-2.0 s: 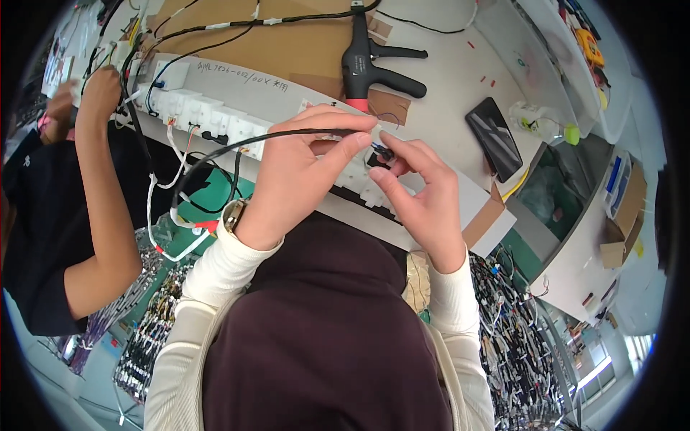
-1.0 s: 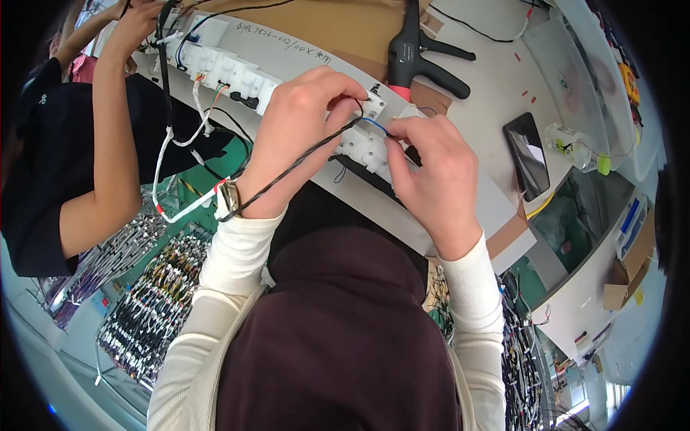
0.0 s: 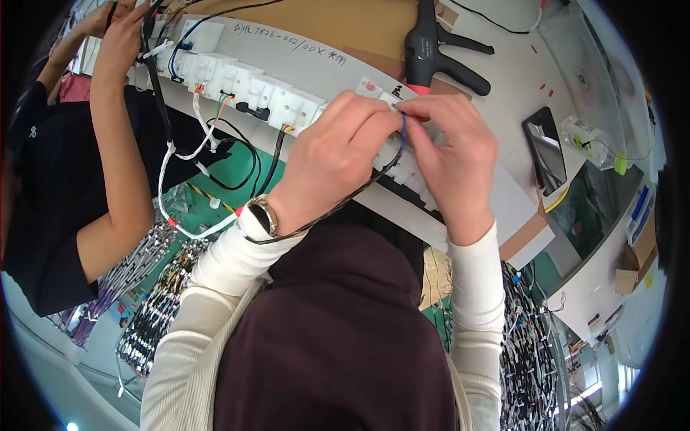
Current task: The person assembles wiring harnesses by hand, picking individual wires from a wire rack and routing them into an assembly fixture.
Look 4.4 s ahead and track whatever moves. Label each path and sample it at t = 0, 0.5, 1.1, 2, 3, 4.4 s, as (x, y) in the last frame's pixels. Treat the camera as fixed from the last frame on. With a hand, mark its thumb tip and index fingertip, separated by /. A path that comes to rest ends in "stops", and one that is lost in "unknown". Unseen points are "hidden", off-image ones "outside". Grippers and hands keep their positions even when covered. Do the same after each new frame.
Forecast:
black and white branched wiring harness: (170, 148) (174, 148) (163, 155) (214, 113) (115, 146) (283, 59)
left hand: (369, 131)/(393, 121) (369, 139)/(386, 128) (373, 124)/(376, 118) (400, 117)/(388, 89) (149, 176)/(165, 136) (204, 87)/(189, 74)
right hand: (412, 120)/(409, 106) (411, 116)/(407, 102) (407, 118)/(394, 103) (417, 132)/(416, 104) unknown

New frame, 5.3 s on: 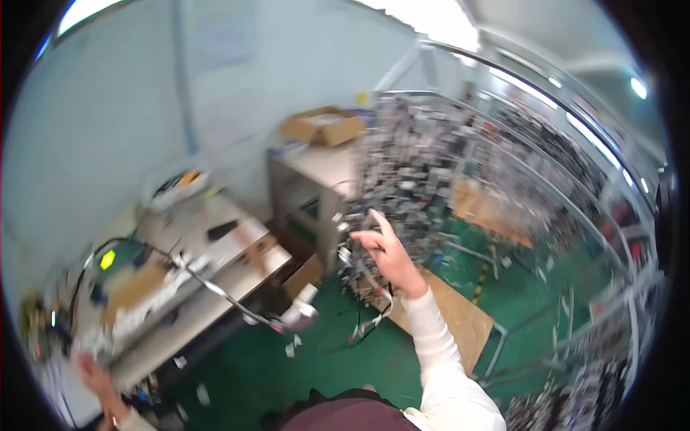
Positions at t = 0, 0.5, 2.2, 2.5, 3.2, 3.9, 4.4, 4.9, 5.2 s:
black and white branched wiring harness: (199, 280) (573, 286) hidden hidden hidden hidden hidden hidden hidden
black and white branched wiring harness: hidden hidden hidden hidden hidden (144, 204) (179, 221) (179, 257) (163, 265)
left hand: (82, 355)/(79, 347) (568, 104)/(568, 100) (261, 264)/(251, 258) (249, 367)/(234, 363) (248, 356)/(216, 366) (207, 317)/(185, 304) (180, 258)/(192, 262) (144, 283)/(155, 282) (131, 292)/(138, 294)
right hand: (368, 241)/(358, 236) (498, 352)/(495, 344) (230, 213)/(229, 196) (206, 338)/(188, 334) (146, 240)/(115, 232) (205, 291)/(208, 305) (194, 198)/(186, 203) (175, 237)/(175, 245) (157, 256)/(159, 262)

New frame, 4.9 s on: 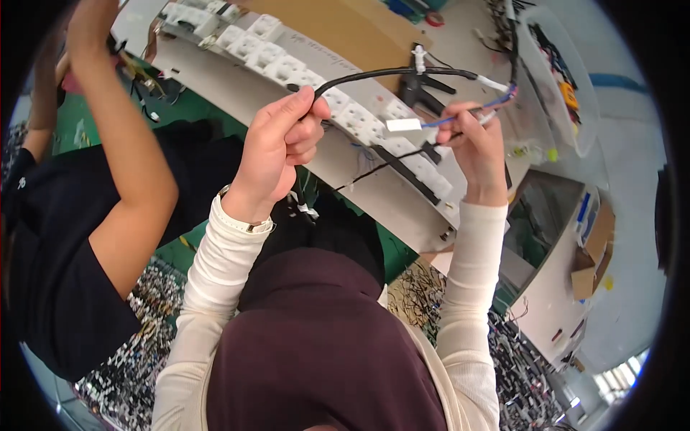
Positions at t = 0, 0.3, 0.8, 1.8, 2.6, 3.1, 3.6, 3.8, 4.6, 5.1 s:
black and white branched wiring harness: (418, 71) (391, 46) (356, 57) (300, 95) (307, 43) (287, 20) (287, 34) (286, 40) (285, 54) (276, 42)
left hand: (301, 87)/(323, 115) (252, 71)/(272, 74) (179, 95)/(192, 107) (138, 155)/(151, 172) (238, 96)/(240, 86) (207, 57)/(222, 51) (243, 60)/(247, 64) (237, 71)/(233, 61) (241, 76)/(239, 59) (236, 46)/(233, 40)
right hand: (463, 113)/(443, 107) (397, 68)/(388, 73) (240, 56)/(248, 53) (230, 65)/(218, 56) (248, 65)/(282, 24) (276, 13)/(262, 38) (260, 81)/(263, 73) (268, 56)/(265, 47) (267, 71)/(254, 57) (241, 72)/(239, 60)

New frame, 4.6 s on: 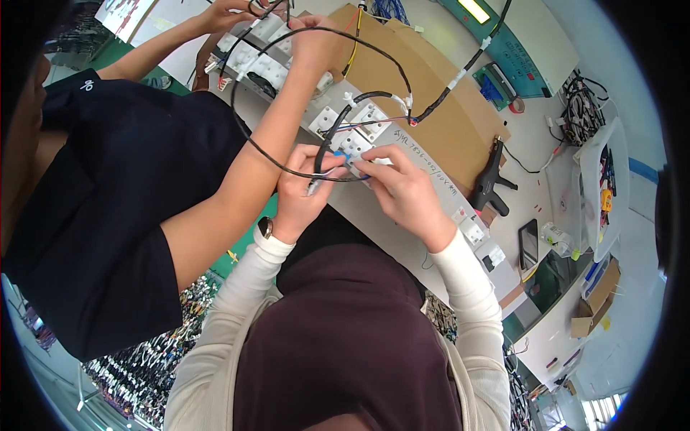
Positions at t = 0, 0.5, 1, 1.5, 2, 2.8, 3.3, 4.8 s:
black and white branched wiring harness: (356, 100) (353, 79) (358, 73) (360, 64) (358, 66) (355, 64) (341, 113) (331, 180)
left hand: (339, 172)/(340, 157) (338, 141)/(334, 132) (355, 142)/(350, 131) (360, 132)/(351, 125) (355, 131)/(347, 124) (351, 127)/(324, 122) (320, 131)/(339, 130) (348, 239)/(344, 238)
right hand: (372, 181)/(361, 165) (339, 168)/(341, 159) (341, 171)/(342, 162) (360, 159)/(379, 154) (364, 142)/(366, 132) (359, 132)/(381, 123) (373, 207)/(366, 184) (398, 211)/(396, 205)

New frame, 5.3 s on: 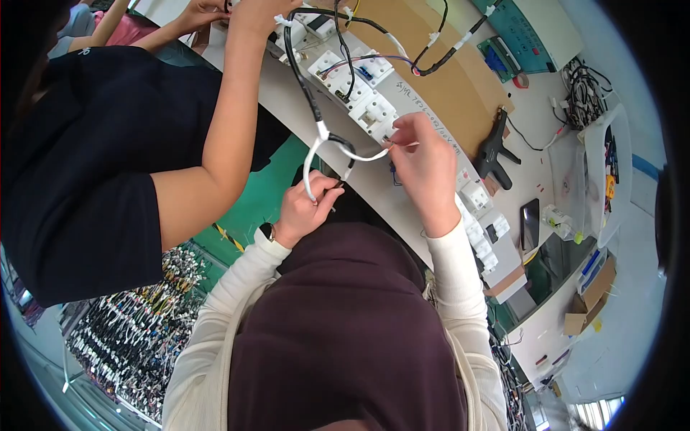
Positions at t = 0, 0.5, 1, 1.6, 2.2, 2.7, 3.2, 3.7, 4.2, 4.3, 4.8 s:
black and white branched wiring harness: (321, 127) (398, 53) (399, 58) (405, 61) (408, 58) (404, 56) (394, 56) (400, 60) (411, 69) (411, 69) (424, 66)
left hand: (336, 187)/(332, 186) (445, 137)/(426, 144) (328, 192)/(342, 172) (339, 169)/(342, 155) (352, 134)/(373, 125) (354, 127)/(364, 121) (352, 123)/(357, 116) (351, 126)/(356, 116) (357, 109)/(360, 87) (358, 111)/(359, 91) (302, 219)/(306, 224)
right hand: (392, 146)/(401, 128) (374, 202)/(372, 197) (386, 232)/(371, 229) (412, 246)/(398, 247) (425, 230)/(410, 233) (437, 213)/(420, 211) (366, 157)/(369, 136) (361, 141)/(369, 127) (370, 129)/(391, 115) (371, 133)/(390, 118) (366, 255)/(359, 247)

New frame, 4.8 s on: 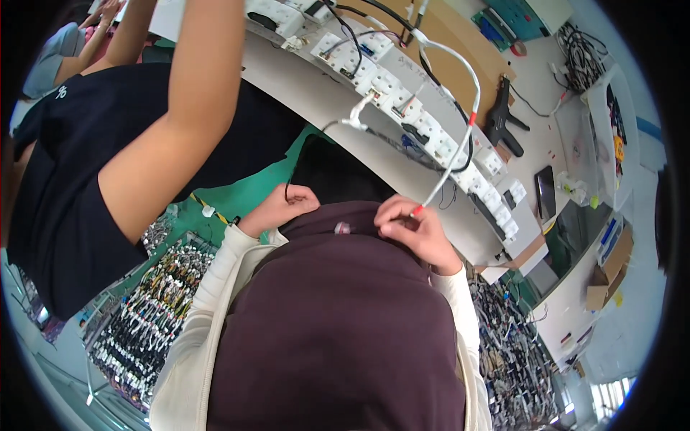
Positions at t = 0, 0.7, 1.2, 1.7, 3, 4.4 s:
black and white branched wiring harness: (420, 39) (440, 87) (438, 86) (423, 68) (411, 65) (408, 65)
left hand: (318, 201)/(323, 206) (382, 238)/(388, 234) (402, 215)/(404, 208) (397, 185)/(403, 184) (425, 158)/(432, 156) (433, 190)/(440, 173)
right hand: (386, 229)/(378, 221) (392, 242)/(394, 236) (429, 245)/(425, 218) (422, 248)/(419, 244) (451, 179)/(458, 164) (451, 175)/(464, 156)

